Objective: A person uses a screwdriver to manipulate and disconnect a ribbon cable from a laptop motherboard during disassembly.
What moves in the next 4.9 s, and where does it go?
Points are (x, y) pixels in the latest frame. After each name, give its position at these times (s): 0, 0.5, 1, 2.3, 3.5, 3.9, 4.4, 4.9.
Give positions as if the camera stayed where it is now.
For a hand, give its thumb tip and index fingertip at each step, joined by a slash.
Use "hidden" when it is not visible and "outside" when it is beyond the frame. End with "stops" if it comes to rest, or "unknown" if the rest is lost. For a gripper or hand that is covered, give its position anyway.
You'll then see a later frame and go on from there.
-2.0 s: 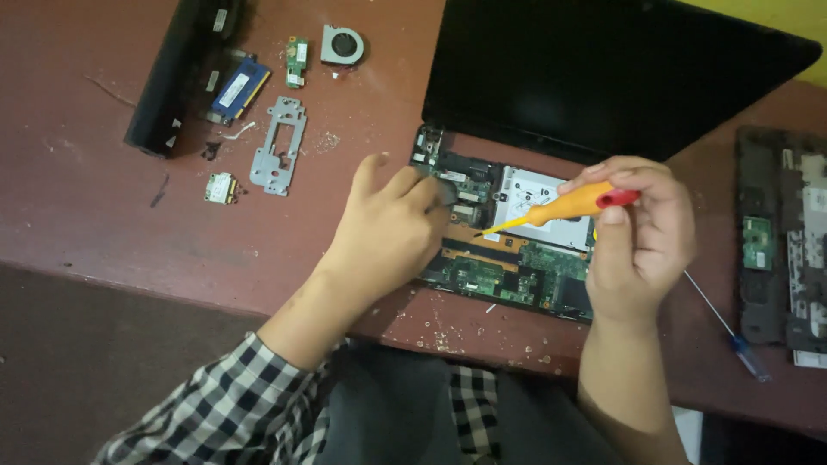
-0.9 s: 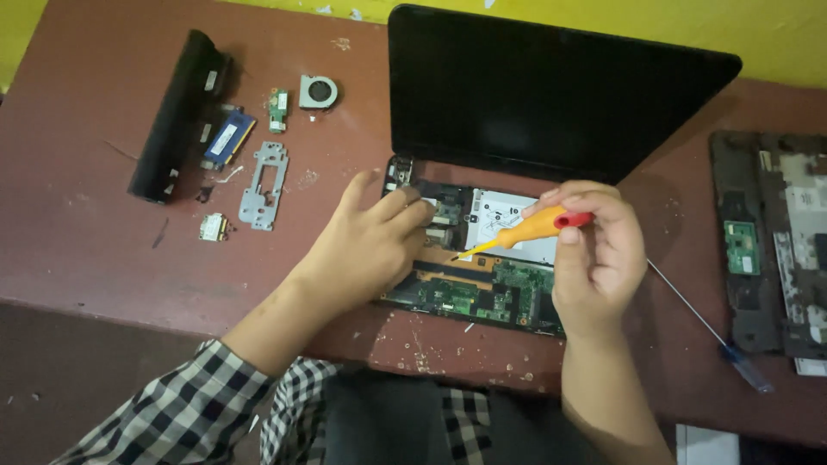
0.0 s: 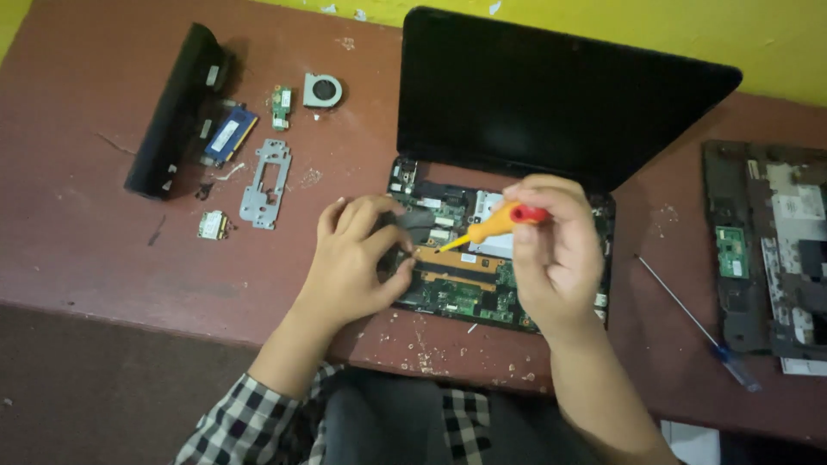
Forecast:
yellow-orange screwdriver with red cap: (492, 225) (453, 219) (434, 219) (421, 221) (647, 265) (664, 261) (530, 268) (496, 253)
left hand: (411, 267)/(403, 252) (414, 270)/(407, 244) (412, 268)/(407, 246) (409, 268)/(403, 249) (222, 236)/(224, 229) (227, 234)/(228, 217) (442, 283)/(438, 239) (443, 316)/(434, 234)
right hand: (522, 221)/(518, 195) (480, 209)/(478, 184) (432, 220)/(437, 183) (438, 216)/(426, 182) (687, 270)/(720, 266) (690, 272)/(735, 259) (560, 284)/(585, 245) (508, 266)/(522, 230)

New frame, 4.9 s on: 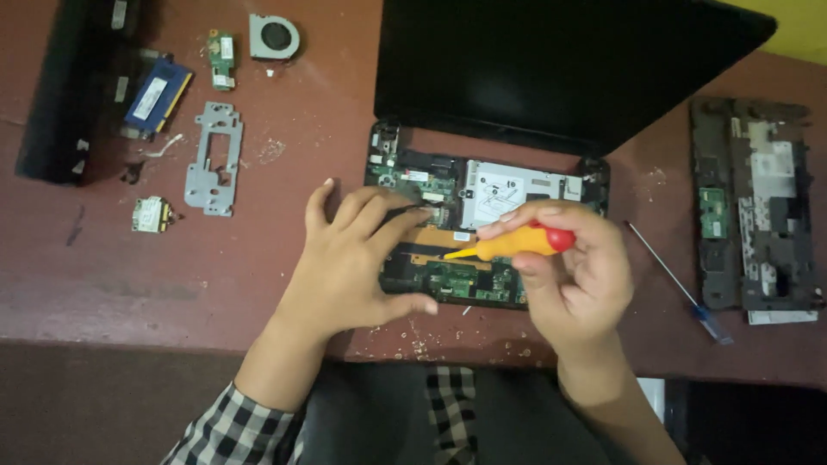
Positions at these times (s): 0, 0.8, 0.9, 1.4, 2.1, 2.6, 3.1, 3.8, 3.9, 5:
yellow-orange screwdriver with red cap: (508, 244) (509, 231) (510, 234) (479, 240) (472, 250) (470, 250) (486, 229) (469, 241) (477, 237) (564, 239)
left hand: (441, 308)/(423, 215) (443, 311)/(424, 217) (442, 310)/(424, 217) (440, 310)/(423, 218) (441, 311)/(424, 217) (442, 312)/(426, 217) (441, 309)/(427, 246) (441, 308)/(422, 254) (441, 308)/(422, 254) (457, 280)/(449, 245)
right hand: (521, 258)/(537, 217) (511, 234)/(546, 199) (502, 234)/(556, 204) (487, 243)/(476, 228) (479, 236)/(461, 218) (486, 245)/(454, 222) (512, 219)/(479, 189) (485, 231)/(466, 208) (499, 227)/(470, 202) (609, 231)/(630, 221)

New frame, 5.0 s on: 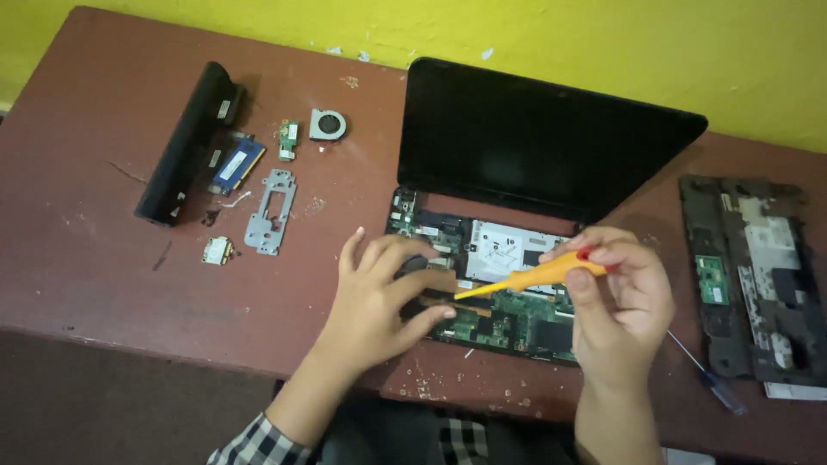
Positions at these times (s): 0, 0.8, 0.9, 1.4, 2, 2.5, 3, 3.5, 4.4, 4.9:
yellow-orange screwdriver with red cap: (538, 275) (635, 297) (629, 299) (589, 303) (550, 299) (545, 297) (528, 305) (537, 297) (528, 298) (527, 293)
left hand: (453, 311)/(449, 282) (239, 251)/(236, 245) (243, 249)/(239, 247) (355, 272)/(353, 248) (434, 325)/(432, 270) (439, 318)/(420, 255) (438, 316)/(421, 256) (433, 305)/(421, 257) stops
right hand: (574, 269)/(589, 261) (684, 299)/(708, 295) (679, 299)/(702, 295) (621, 314)/(650, 279) (559, 304)/(581, 273) (553, 303)/(570, 277) (547, 316)/(526, 296) (563, 294)/(545, 271) (544, 300)/(541, 287) (542, 294)/(538, 270)

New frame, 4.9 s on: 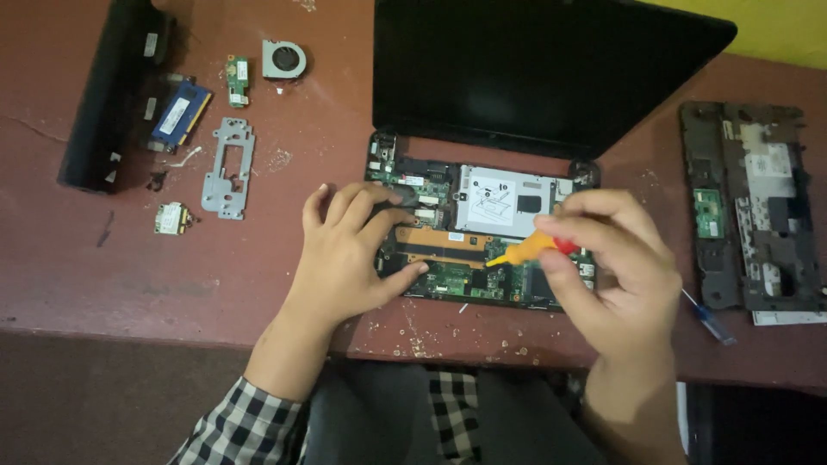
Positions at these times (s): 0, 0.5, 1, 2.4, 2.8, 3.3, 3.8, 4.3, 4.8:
yellow-orange screwdriver with red cap: (530, 248) (537, 244) (573, 241) (595, 241) (586, 241) (579, 242) stops
copper heatsink with black heat pipe: (439, 251) (439, 251) (439, 251) (439, 251) (439, 251) (439, 251) (439, 255) (442, 256) (272, 179)
left hand: (424, 263)/(407, 216) (426, 263)/(407, 215) (425, 263)/(408, 216) (200, 225)/(195, 217) (370, 258)/(354, 221) (428, 261)/(403, 223) (427, 257)/(406, 228) (431, 257)/(406, 228) (283, 185)/(232, 189)
right hand: (546, 248)/(542, 221) (565, 245)/(560, 215) (595, 238)/(608, 217) (633, 230)/(662, 222) (626, 233)/(646, 227) (618, 236)/(636, 229) (615, 239)/(632, 231) (618, 241)/(637, 234) (614, 245)/(639, 238)

